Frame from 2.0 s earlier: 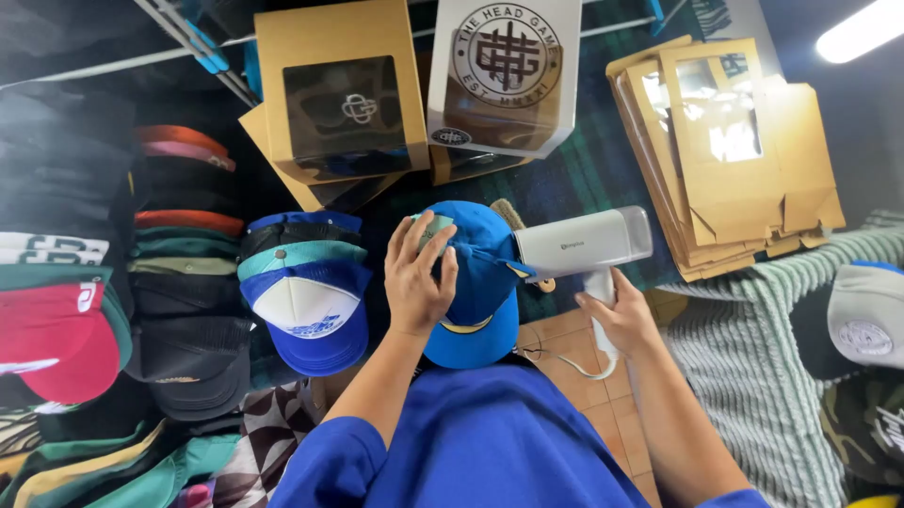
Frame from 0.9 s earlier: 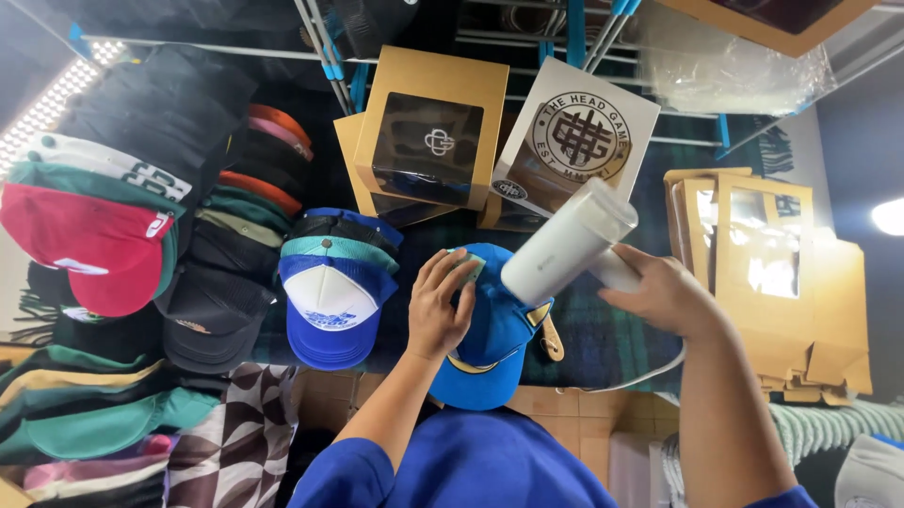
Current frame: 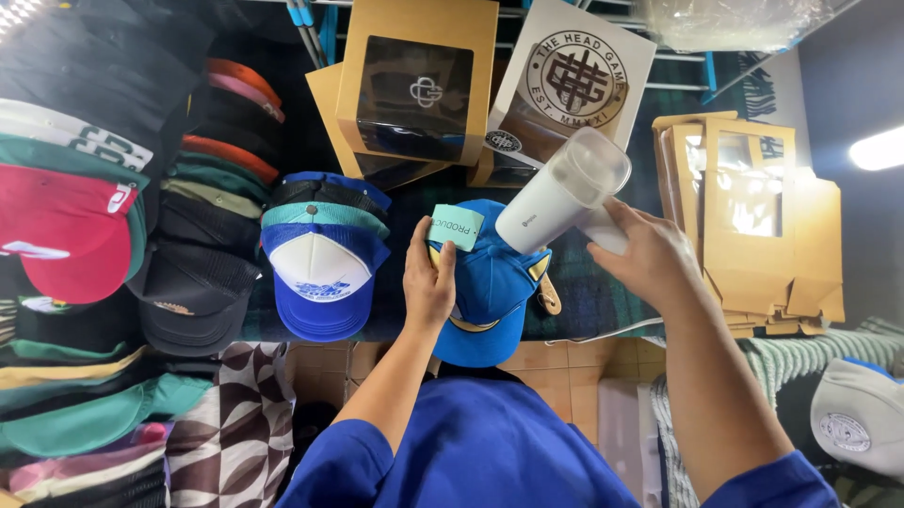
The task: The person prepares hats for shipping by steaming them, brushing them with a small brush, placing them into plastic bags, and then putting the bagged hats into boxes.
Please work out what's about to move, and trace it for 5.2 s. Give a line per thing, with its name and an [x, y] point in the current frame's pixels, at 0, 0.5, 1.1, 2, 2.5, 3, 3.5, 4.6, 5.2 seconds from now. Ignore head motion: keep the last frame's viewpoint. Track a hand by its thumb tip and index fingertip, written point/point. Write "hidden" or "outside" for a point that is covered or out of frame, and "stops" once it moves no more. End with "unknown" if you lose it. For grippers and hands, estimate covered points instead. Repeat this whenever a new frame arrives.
white handheld steamer: [565, 195] [563, 202] [594, 287] [535, 370] [549, 356] [485, 328] [405, 356] [513, 391] [373, 317]
left hand: [448, 245]/[425, 218] [449, 249]/[429, 225] [443, 247]/[426, 224] [434, 252]/[428, 225] [428, 314]/[422, 291] [433, 319]/[424, 309] [425, 322]/[429, 309] [424, 323]/[428, 316] [381, 370]/[384, 361]
right hand: [591, 253]/[605, 213] [589, 261]/[604, 216] [571, 328]/[584, 318] [499, 379]/[495, 384] [511, 363]/[505, 380] [496, 380]/[511, 351] [432, 391]/[437, 371] [523, 394]/[546, 369] [375, 371]/[376, 357]

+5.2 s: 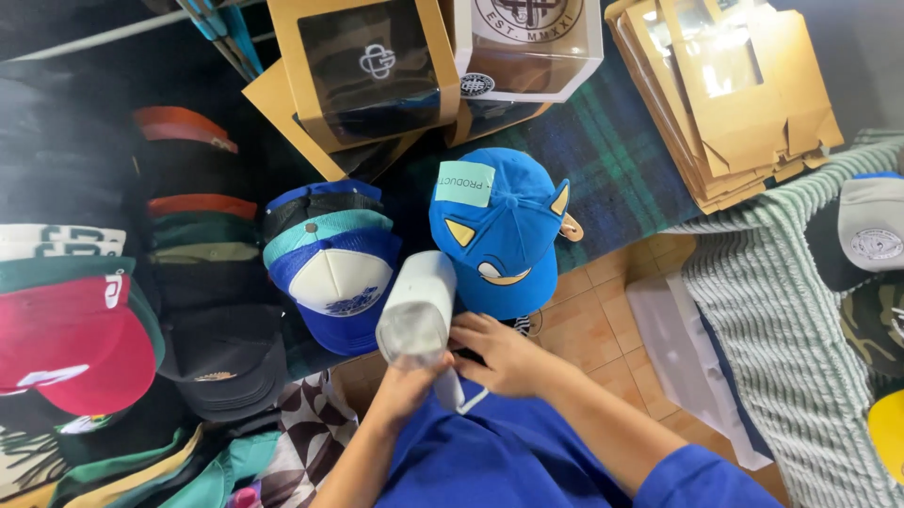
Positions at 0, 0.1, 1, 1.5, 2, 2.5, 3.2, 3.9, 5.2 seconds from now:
white handheld steamer: [420, 310] [408, 294] [375, 236] [382, 177] [455, 131] [545, 98] [500, 120] [424, 192] [445, 324]
left hand: [447, 356]/[446, 347] [440, 331]/[434, 318] [404, 263]/[405, 272] [391, 207]/[391, 220] [479, 185]/[463, 208] [548, 152]/[527, 166] [514, 176]/[502, 188] [446, 242]/[440, 251] [494, 334]/[482, 325]
right hand: [447, 359]/[440, 346] [447, 339]/[436, 332] [544, 189]/[525, 194] [535, 207]/[512, 192] [525, 217]/[527, 177] [522, 216]/[535, 156] [527, 214]/[535, 155] [521, 215]/[530, 151] [487, 190]/[454, 168]

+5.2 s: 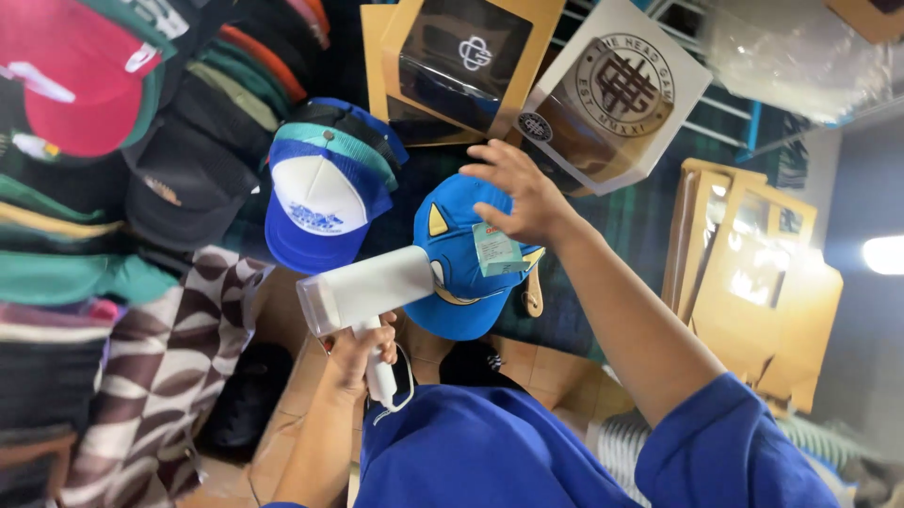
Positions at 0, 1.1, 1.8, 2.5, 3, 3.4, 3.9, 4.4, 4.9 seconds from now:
white handheld steamer: [364, 292] [479, 364] [371, 306] [378, 153] [489, 179] [537, 185] [577, 181] [600, 238] [571, 314]
left hand: [395, 330]/[393, 318] [483, 368]/[471, 374] [406, 338]/[404, 324] [376, 198]/[367, 209] [477, 243]/[467, 213] [448, 201]/[450, 176] [462, 211]/[464, 185] [456, 208]/[462, 182] [445, 204]/[448, 179]
right hand: [475, 208]/[462, 172] [458, 211]/[442, 193] [462, 204]/[451, 184] [494, 227]/[506, 200] [459, 240]/[522, 191] [514, 233]/[544, 205] [555, 225]/[580, 200] [580, 273]/[579, 292] [543, 334]/[545, 342]

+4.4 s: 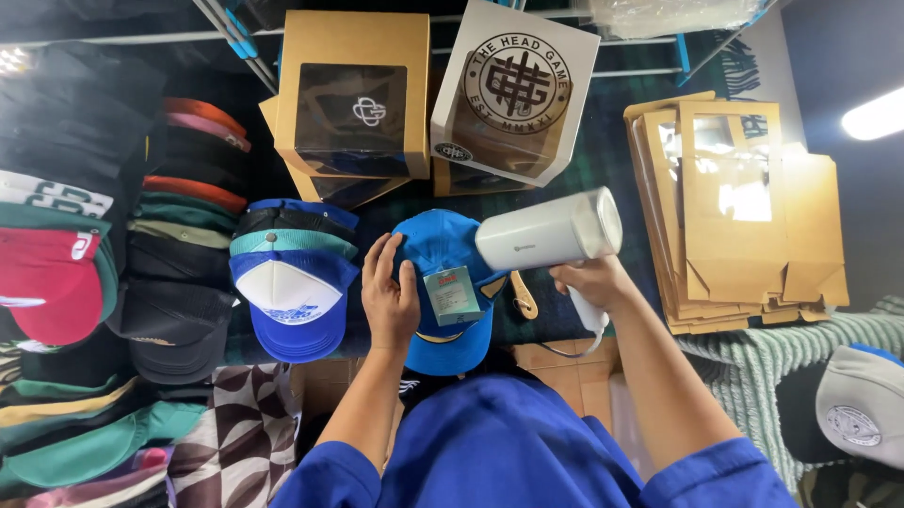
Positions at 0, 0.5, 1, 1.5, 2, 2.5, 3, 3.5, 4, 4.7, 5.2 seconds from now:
white handheld steamer: [551, 233] [552, 314] [521, 363] [580, 312] [575, 244] [578, 254] stops
small wooden brush: [521, 292] [521, 292] [521, 292] [521, 292] [521, 292] [503, 250] [504, 255] [516, 261] [511, 242] [510, 302] [502, 312]
left hand: [402, 262]/[398, 235] [389, 264]/[387, 237] [394, 333]/[398, 333] [413, 340]/[410, 348] [395, 340]/[391, 335] [462, 319]/[462, 262] [415, 244]/[409, 256] [410, 246]/[407, 253] [412, 244]/[405, 250] [424, 247]/[409, 244] [422, 252]/[408, 239]
right hand: [548, 270]/[554, 289] [537, 340]/[541, 347] [508, 388]/[512, 405] [561, 325]/[570, 331] [563, 263]/[575, 278] [511, 296]/[507, 261] [518, 288]/[517, 260] [520, 287]/[518, 261] [519, 276]/[517, 246] [505, 342]/[517, 316] [495, 340]/[511, 318]

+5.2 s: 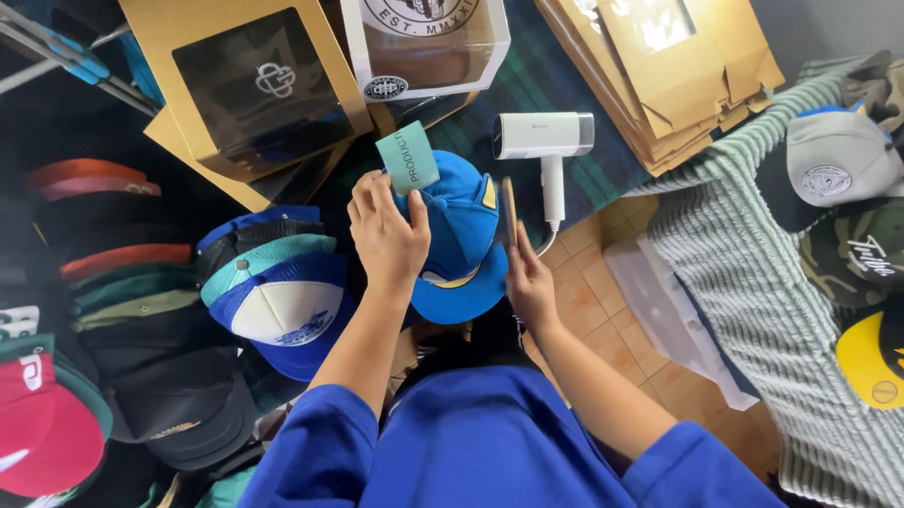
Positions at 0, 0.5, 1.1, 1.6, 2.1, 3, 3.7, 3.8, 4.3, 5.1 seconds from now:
blue Sonic cap with tag: [458, 237] [458, 237] [458, 237] [458, 237] [458, 237] [458, 237] [458, 237] [439, 232] [460, 230] [480, 257]
small wooden brush: [510, 219] [391, 295] [454, 227] [462, 175] [430, 152] [451, 136] [481, 165] stops
left hand: [411, 193]/[391, 187] [418, 194]/[397, 173] [399, 186]/[401, 166] [379, 184]/[395, 162] [360, 221]/[364, 204] [421, 281]/[415, 276] [394, 267]/[364, 238] [395, 265]/[362, 234] [406, 265]/[388, 232] [417, 280]/[414, 278]
right hand: [512, 252]/[516, 225] [404, 305]/[397, 303] [487, 250]/[474, 241] [488, 205]/[491, 215] [469, 140]/[447, 129] [485, 144]/[473, 138] [501, 200]/[494, 169] [496, 206]/[482, 167] [516, 176]/[498, 162] [484, 181]/[481, 189]

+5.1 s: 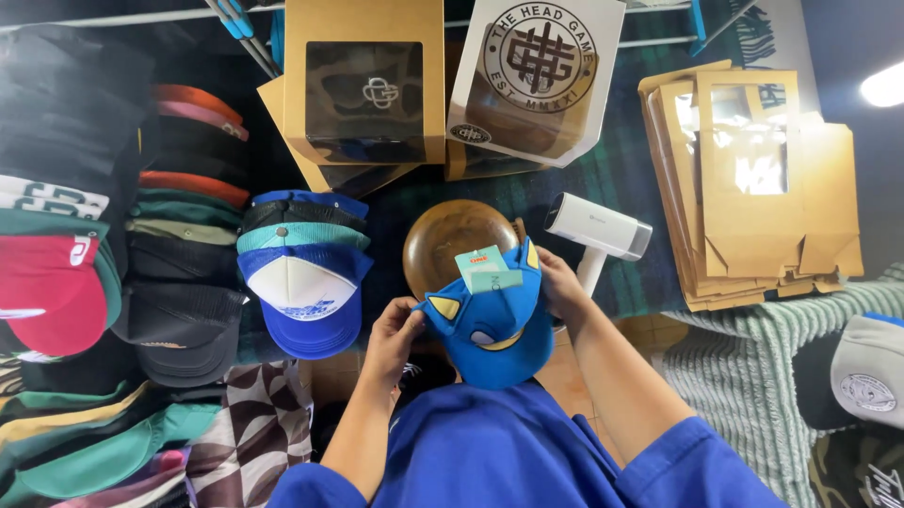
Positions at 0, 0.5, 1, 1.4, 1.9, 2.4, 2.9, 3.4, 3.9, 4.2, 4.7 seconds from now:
blue Sonic cap with tag: [489, 316] [489, 339] [505, 339] [489, 315] [479, 310] [396, 363] [318, 308] [316, 309] [334, 303] [331, 281] [320, 297]
left hand: [423, 312]/[422, 308] [426, 324]/[437, 315] [432, 326]/[457, 310] [424, 302]/[430, 299] [403, 290]/[423, 304] [339, 306]/[344, 310] [283, 327]/[266, 308] [285, 325]/[271, 297] [282, 316]/[274, 283] [284, 308]/[261, 279] [286, 312]/[281, 291]
right hand: [522, 250]/[517, 256] [538, 273]/[529, 278] [559, 268]/[521, 269] [532, 272]/[518, 280] [526, 268]/[518, 271] [450, 356]/[440, 353] [379, 295]/[383, 274] [372, 309]/[376, 272] [400, 300]/[402, 272] [391, 283]/[391, 256] [362, 312]/[365, 280]

